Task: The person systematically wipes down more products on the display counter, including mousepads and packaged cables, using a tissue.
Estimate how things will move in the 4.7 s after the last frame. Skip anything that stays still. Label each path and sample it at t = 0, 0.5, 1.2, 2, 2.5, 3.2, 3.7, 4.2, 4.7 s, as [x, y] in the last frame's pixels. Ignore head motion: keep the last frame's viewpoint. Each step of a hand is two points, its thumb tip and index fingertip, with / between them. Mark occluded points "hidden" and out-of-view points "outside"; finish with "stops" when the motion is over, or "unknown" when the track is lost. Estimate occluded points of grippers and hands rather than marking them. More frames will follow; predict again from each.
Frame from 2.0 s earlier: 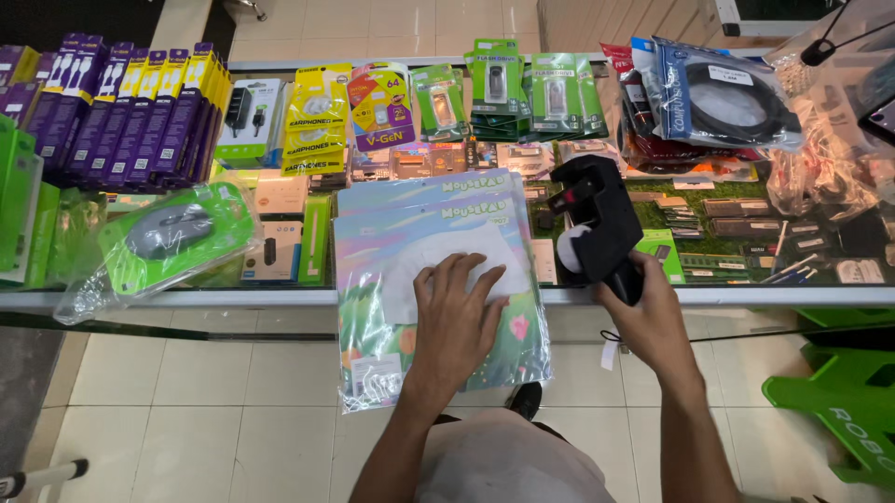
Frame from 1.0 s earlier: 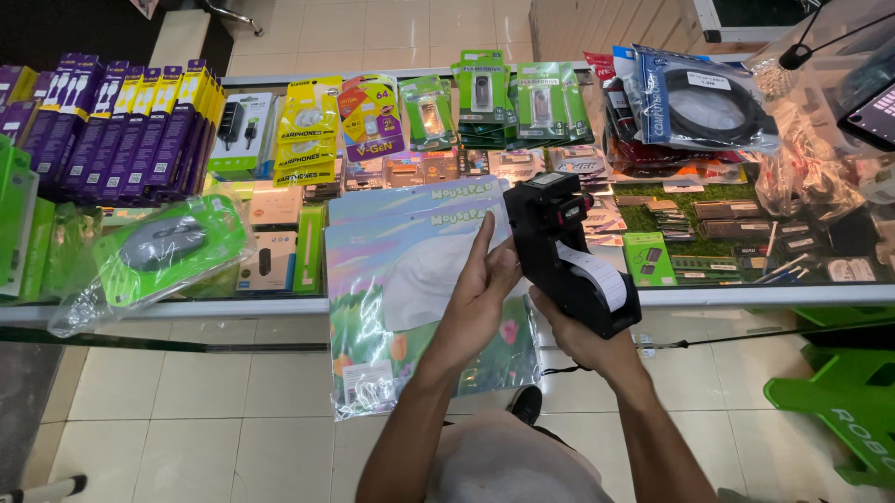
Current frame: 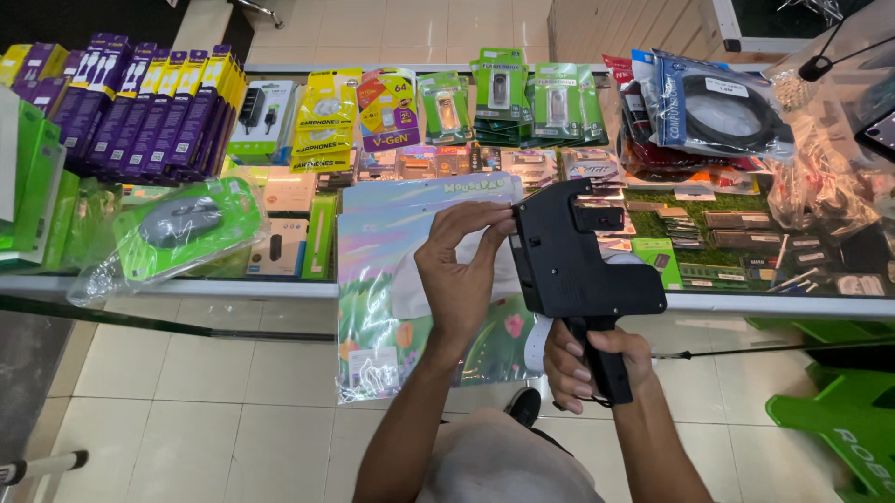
black price label gun: [580, 268] [611, 242] [586, 230] [595, 233] stops
white tissue: [413, 282] [413, 282] [413, 282] [413, 282] [413, 282] [413, 282] [413, 282] [450, 243] [442, 268]
left hand: [513, 225]/[511, 220] [469, 248]/[472, 234] [464, 279]/[487, 251] [432, 288]/[401, 239] [369, 241]/[346, 203] [383, 240]/[372, 206] [381, 241]/[378, 201] [394, 329]/[341, 295] [383, 312]/[348, 298]
right hand: [597, 345]/[580, 359] [603, 316]/[626, 301] [585, 284]/[622, 264] [425, 280]/[416, 279] [383, 206]/[385, 201] [394, 205]/[399, 203] [428, 191]/[430, 175] [455, 295]/[441, 252] [436, 346]/[452, 313]

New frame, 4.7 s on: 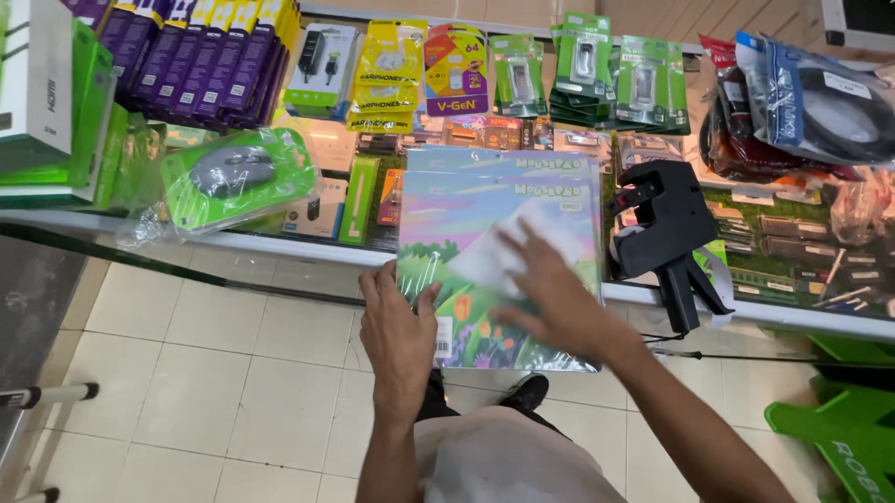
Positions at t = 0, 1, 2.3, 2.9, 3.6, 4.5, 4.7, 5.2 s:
white tissue: [510, 251] [443, 210] [544, 232] [615, 138] [624, 176] [460, 270] [554, 140] [540, 226]
ROBI bunny mousepad: [499, 270] [499, 270] [488, 270] [635, 53] [467, 202] [460, 188] [454, 201] [470, 183]
left hand: [434, 290]/[396, 272] [432, 278]/[403, 260] [405, 259]/[383, 260] [492, 257]/[546, 201] [449, 283]/[352, 232] [457, 315]/[475, 295] [475, 312]/[494, 286] [477, 306]/[496, 283]
right hand: [487, 329]/[503, 296] [435, 238]/[424, 199] [530, 253]/[538, 218] [610, 133]/[597, 115] [570, 194]/[576, 177] [446, 346]/[413, 252] [538, 171]/[503, 194] [512, 222]/[537, 142]

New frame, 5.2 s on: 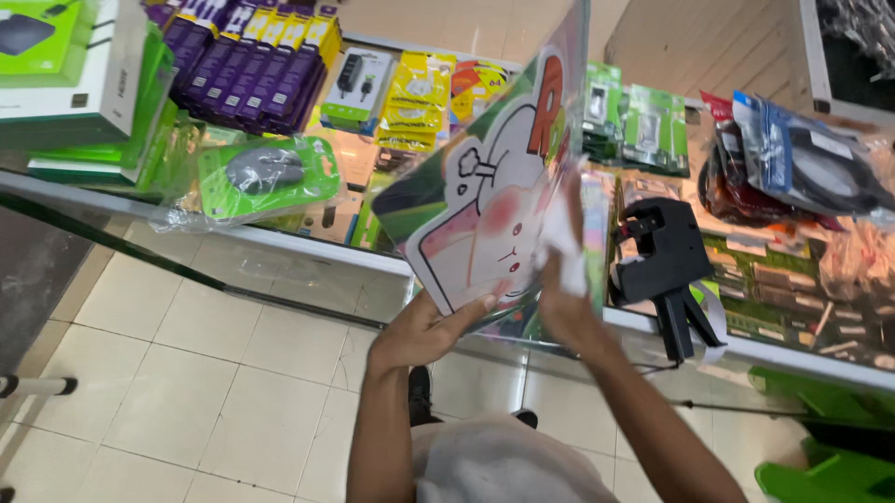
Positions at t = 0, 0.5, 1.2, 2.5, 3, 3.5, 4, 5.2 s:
white tissue: [562, 235] [483, 260] [551, 136] [517, 177] [532, 250] [535, 271] [485, 259] [502, 208]
ROBI bunny mousepad: [496, 196] [499, 168] [465, 164] [305, 67] [313, 73] stops
pink bunny-with-carrot mousepad: [524, 321] [524, 321] [524, 321] [524, 321] [524, 321] [524, 321] [528, 212] [571, 184]
left hand: [491, 311]/[512, 291] [467, 293]/[488, 264] [457, 278]/[473, 241] [326, 96]/[326, 126] [487, 248]/[433, 199] [474, 257]/[431, 205] [446, 233]/[427, 204] [465, 237]/[465, 183]
right hand: [536, 231]/[565, 161] [484, 297]/[476, 218] [540, 144]/[569, 92] [511, 183]/[504, 154] [542, 286]/[525, 230] [523, 322]/[506, 251] [500, 316]/[494, 232] [491, 250]/[523, 148]

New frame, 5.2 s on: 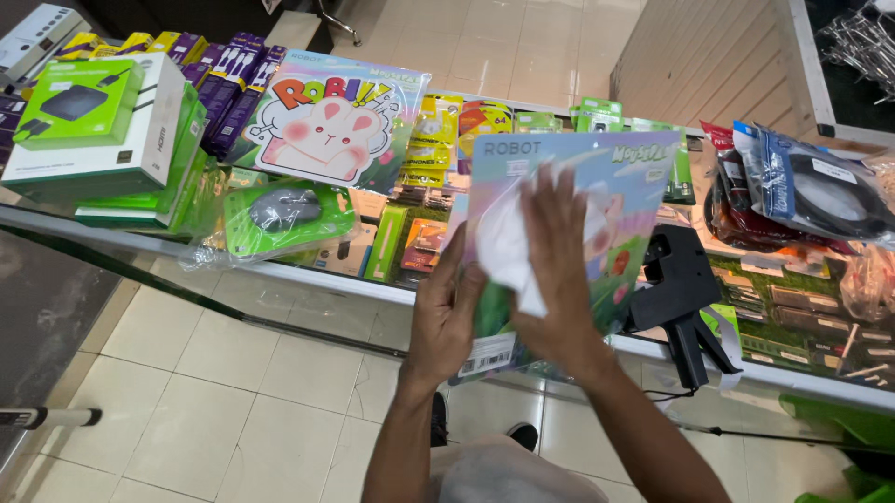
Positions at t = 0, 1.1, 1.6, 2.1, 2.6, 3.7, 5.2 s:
white tissue: [508, 249] [736, 186] [706, 194] [490, 295] [506, 271] [580, 231] [556, 199]
pink bunny-with-carrot mousepad: [559, 251] [580, 212] [545, 231] [525, 224] [541, 234] [494, 230] [324, 119]
left hand: [473, 276]/[473, 224] [562, 310]/[609, 317] [463, 258]/[399, 185] [474, 311]/[494, 305] [474, 294]/[523, 271] [440, 288]/[499, 267] [363, 164]/[333, 156]
right hand: [499, 288]/[526, 194] [816, 175]/[794, 149] [659, 159]/[673, 151] [485, 335]/[480, 239] [488, 302]/[467, 249] [551, 256]/[554, 244] [554, 196]/[562, 177]

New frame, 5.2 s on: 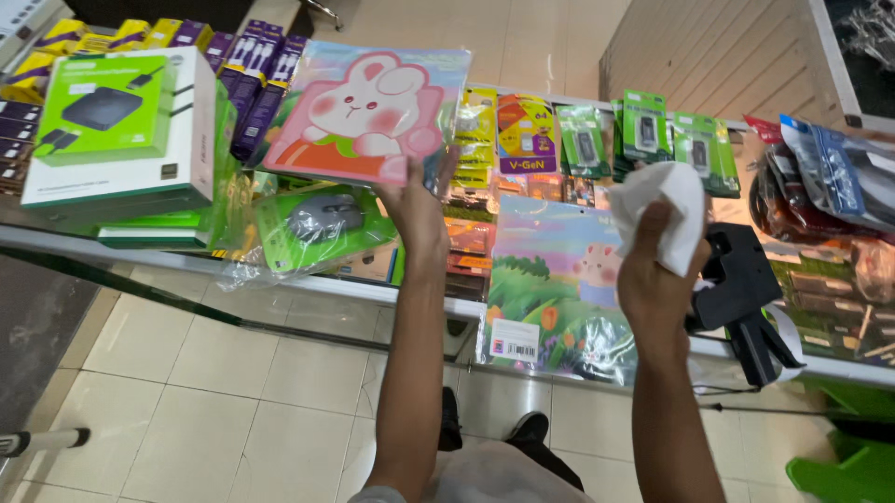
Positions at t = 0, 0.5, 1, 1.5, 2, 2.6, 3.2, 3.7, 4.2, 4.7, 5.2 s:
white tissue: [661, 207] [612, 206] [625, 281] [591, 309] [599, 236] [597, 254] [622, 241] [691, 223] [766, 203] [605, 240] [589, 287]
ROBI bunny mousepad: [559, 291] [559, 291] [559, 291] [554, 286] [578, 278] [578, 221] [605, 207] [640, 217] [573, 223] [557, 239] [575, 211]
left hand: [412, 165]/[373, 156] [425, 153]/[389, 171] [586, 305]/[497, 245] [534, 288]/[469, 236] [517, 304]/[526, 268] [525, 259]/[527, 210] [588, 307]/[601, 254] [634, 314]/[718, 301] [572, 285]/[478, 204] [541, 295]/[566, 298] [526, 291]/[553, 270]
right hand: [670, 206]/[661, 182] [614, 218]/[598, 206] [618, 290]/[610, 281] [577, 347]/[574, 292] [586, 240]/[605, 175] [592, 254]/[630, 201] [622, 251]/[618, 211] [719, 281]/[721, 219] [703, 217]/[695, 184] [587, 286]/[585, 238] [563, 313]/[593, 246]

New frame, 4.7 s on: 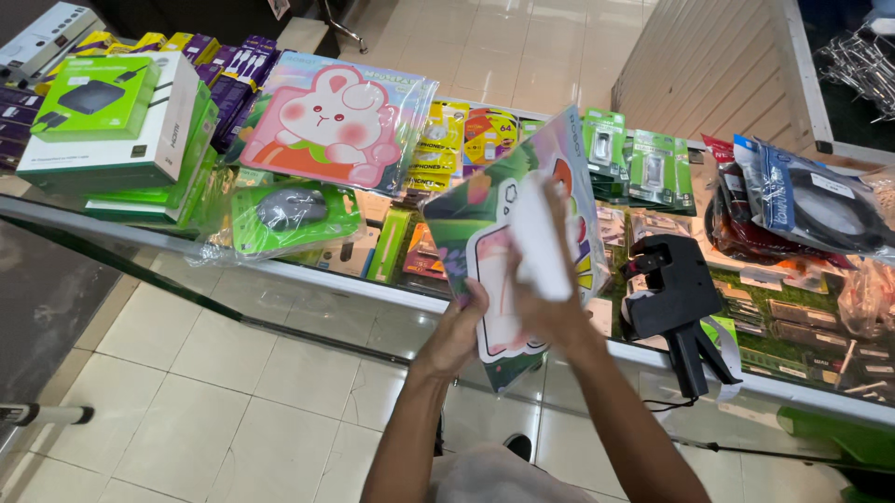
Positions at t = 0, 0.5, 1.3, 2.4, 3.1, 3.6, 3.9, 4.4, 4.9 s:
white tissue: [538, 240] [506, 278] [560, 215] [597, 269] [489, 107] [431, 110] [430, 107] [401, 145] [486, 223]
ROBI bunny mousepad: [515, 245] [527, 219] [497, 227] [487, 207] [389, 112] [332, 122] [340, 121] [318, 98] [323, 104]
left hand: [480, 291]/[505, 296] [467, 286]/[498, 270] [464, 289]/[493, 265] [462, 296]/[496, 269] [376, 191]/[314, 163] [375, 192]/[315, 155] [395, 207]/[363, 160] [377, 196]/[350, 148] [442, 231]/[471, 192]
right hand: [519, 283]/[522, 238] [484, 302]/[508, 238] [523, 220]/[517, 246] [569, 258]/[566, 248] [450, 110]/[472, 118] [412, 134]/[445, 101] [418, 127]/[428, 103] [385, 156]/[420, 132] [497, 230]/[494, 210]

